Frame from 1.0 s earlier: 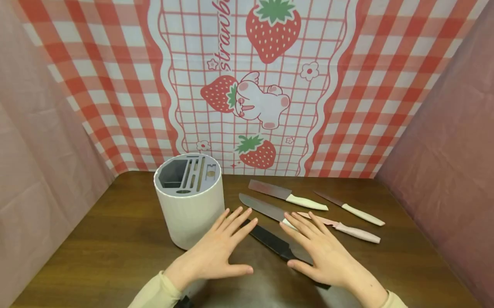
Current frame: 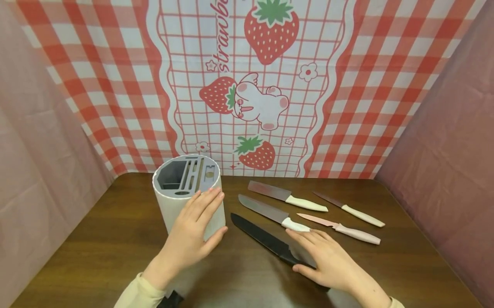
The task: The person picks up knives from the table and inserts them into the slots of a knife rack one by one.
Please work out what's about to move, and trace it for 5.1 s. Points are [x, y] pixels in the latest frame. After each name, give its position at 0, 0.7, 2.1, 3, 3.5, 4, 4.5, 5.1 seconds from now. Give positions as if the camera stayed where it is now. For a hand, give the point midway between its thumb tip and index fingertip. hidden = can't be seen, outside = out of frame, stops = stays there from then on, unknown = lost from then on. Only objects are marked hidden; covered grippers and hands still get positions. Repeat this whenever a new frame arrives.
black chef's knife: [277, 246] [277, 246] [277, 244] [282, 237] [282, 230] [282, 225] [282, 221] [282, 215]
left hand: [229, 210] [195, 190] [182, 189] stops
right hand: [293, 248] [304, 253] [312, 269] [317, 255] [319, 243] [316, 234] [316, 222] [313, 202]

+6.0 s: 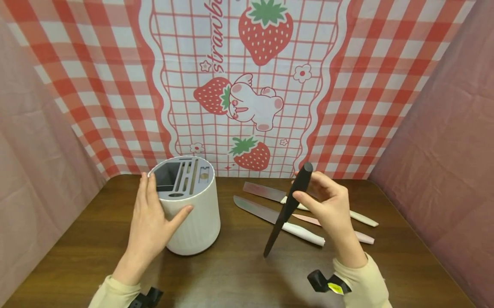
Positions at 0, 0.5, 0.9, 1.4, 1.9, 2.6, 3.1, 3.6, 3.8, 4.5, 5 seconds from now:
black chef's knife: [285, 213] [282, 217] [277, 219] [277, 224] [267, 222] [263, 223] [264, 226] [262, 225] [262, 225] [259, 223] [254, 222]
right hand: [299, 185] [290, 184] [285, 187] [282, 186] [275, 185] [271, 187] [272, 186] [276, 184] [278, 182] [288, 190] [292, 197]

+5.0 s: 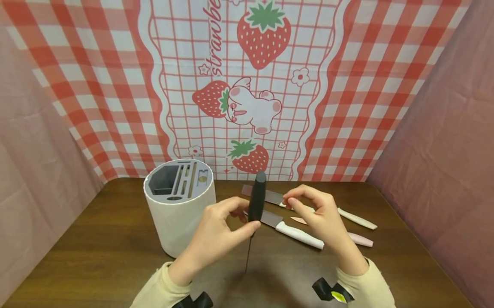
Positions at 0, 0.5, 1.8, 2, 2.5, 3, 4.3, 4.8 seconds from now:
black chef's knife: [253, 224] [247, 219] [227, 196] [223, 192] [203, 179] [184, 172] [134, 160] [127, 160]
left hand: [262, 216] [256, 210] [231, 192] [225, 189] [204, 175] [178, 167] [116, 156] [108, 157]
right hand: [291, 199] [297, 206] [305, 233] [305, 233] [304, 239] [309, 236] [315, 240] [317, 241]

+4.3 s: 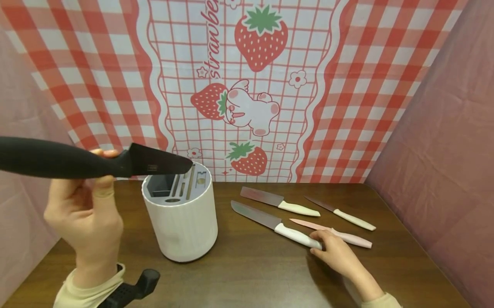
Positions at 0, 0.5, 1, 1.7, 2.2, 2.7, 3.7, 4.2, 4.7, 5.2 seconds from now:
black chef's knife: [131, 162] [124, 162] [128, 163] [137, 163] [144, 160] [152, 156] [166, 159] [168, 163] [171, 165] [173, 166]
large white-handled knife with rounded tip: [275, 224] [275, 224] [275, 224] [275, 224] [276, 222] [276, 222] [276, 220] [275, 215] [273, 210] [272, 206]
left hand: [113, 157] [105, 158] [113, 157] [127, 156] [139, 153] [148, 147] [164, 150] [170, 152] [173, 157] [177, 159]
right hand: [314, 242] [315, 243] [317, 244] [319, 245] [319, 242] [319, 242] [320, 236] [319, 227] [316, 216] [313, 206]

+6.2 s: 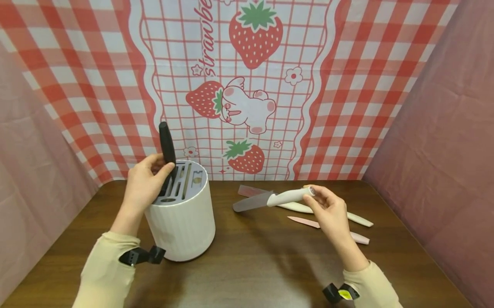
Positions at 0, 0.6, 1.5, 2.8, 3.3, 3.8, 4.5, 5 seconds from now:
large white-handled knife with rounded tip: [269, 199] [269, 199] [272, 201] [278, 213] [269, 214] [267, 217] [262, 221] [260, 223]
left hand: [177, 159] [176, 159] [174, 161] [220, 182] [251, 197] [271, 203] [272, 205] [270, 208]
right hand: [309, 191] [307, 187] [307, 179] [289, 168] [281, 169] [276, 172] [273, 175] [276, 177]

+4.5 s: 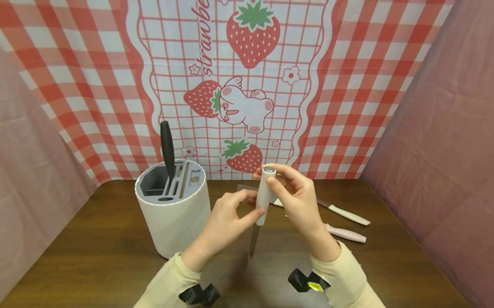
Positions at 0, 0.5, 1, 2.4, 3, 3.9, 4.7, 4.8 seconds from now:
large white-handled knife with rounded tip: [259, 219] [257, 221] [254, 220] [228, 205] [214, 201] [199, 193] [186, 184] [184, 183]
left hand: [269, 204] [267, 207] [261, 206] [231, 194] [217, 191] [203, 186] [184, 180] [180, 180]
right hand: [270, 173] [273, 176] [276, 180] [298, 198] [307, 203] [325, 222] [340, 227] [341, 228]

